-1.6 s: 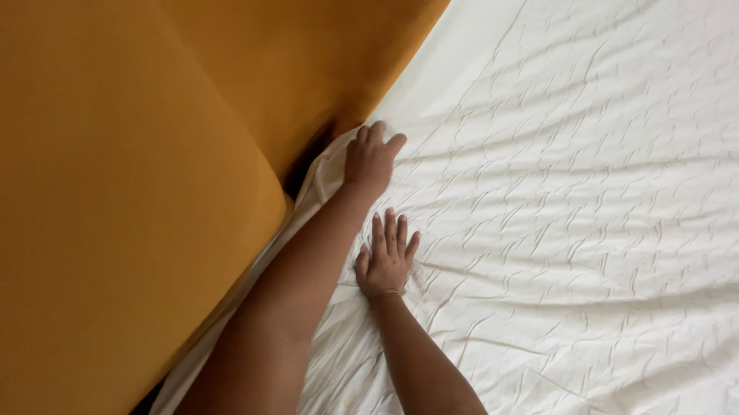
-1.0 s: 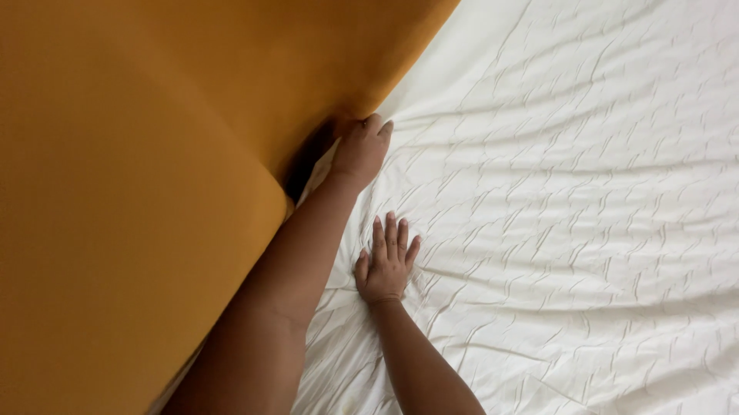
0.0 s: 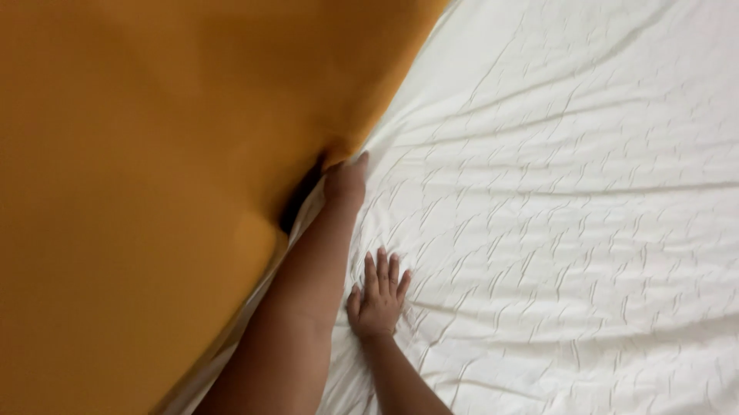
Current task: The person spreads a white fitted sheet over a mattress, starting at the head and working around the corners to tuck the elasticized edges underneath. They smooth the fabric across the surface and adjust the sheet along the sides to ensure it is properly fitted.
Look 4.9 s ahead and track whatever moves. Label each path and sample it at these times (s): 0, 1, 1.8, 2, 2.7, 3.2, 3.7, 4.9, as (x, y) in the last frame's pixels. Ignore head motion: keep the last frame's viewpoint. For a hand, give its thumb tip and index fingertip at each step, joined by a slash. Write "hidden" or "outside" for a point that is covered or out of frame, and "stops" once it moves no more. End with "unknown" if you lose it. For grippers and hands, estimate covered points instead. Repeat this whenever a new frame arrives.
white fitted sheet: (548, 219) (566, 266) (554, 285) (549, 295) (544, 312) (505, 308) (546, 341) (611, 320)
left hand: (360, 163)/(359, 154) (272, 342)/(263, 339) (314, 403)/(301, 371) outside/(288, 383) outside outside outside outside
right hand: (359, 286)/(373, 254) (371, 314)/(377, 286) (387, 356)/(382, 344) (391, 386)/(392, 367) outside outside outside outside

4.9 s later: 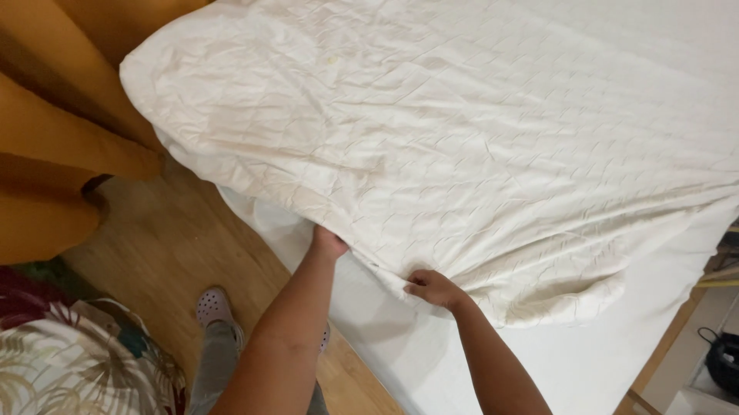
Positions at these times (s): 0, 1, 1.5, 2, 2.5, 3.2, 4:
white fitted sheet: (450, 127) (366, 130) (370, 140) (386, 139) (417, 136) (464, 126) (475, 133)
left hand: (334, 202)/(350, 197) (216, 241)/(212, 227) (236, 239)/(226, 225) (265, 264)/(264, 242) (303, 270)/(303, 262) (388, 279)/(400, 260) (436, 258)/(444, 243)
right hand: (408, 286)/(411, 288) (288, 268)/(282, 265) (280, 285)/(278, 281) (282, 283)/(281, 278) (388, 268)/(398, 265) (495, 278)/(486, 267) (488, 261)/(481, 250)

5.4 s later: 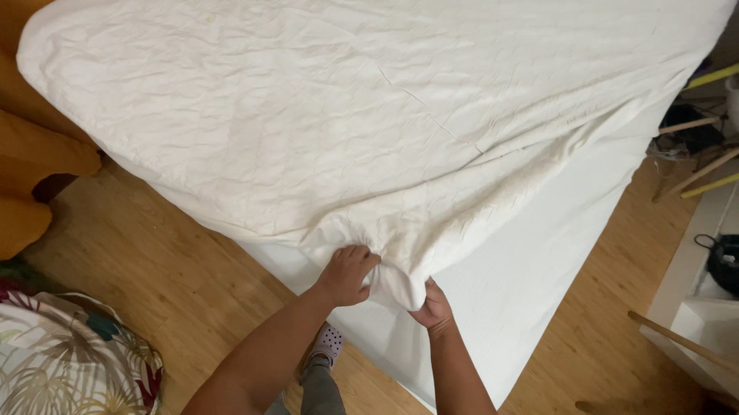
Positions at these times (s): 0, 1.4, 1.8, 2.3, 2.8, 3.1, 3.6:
white fitted sheet: (364, 110) (411, 148) (444, 158) (480, 175) (490, 188) (481, 184) (485, 169)
left hand: (364, 285)/(376, 259) (369, 312)/(382, 280) (391, 314)/(402, 289) (424, 340)/(421, 304) (470, 299)/(444, 301) (455, 298)/(446, 302) (451, 290)/(439, 299)
right hand: (418, 278)/(407, 261) (541, 351)/(530, 335) (526, 358)/(516, 346) (536, 351)/(526, 349) (588, 338)/(567, 322) (572, 327)/(557, 321) (573, 305)/(579, 307)

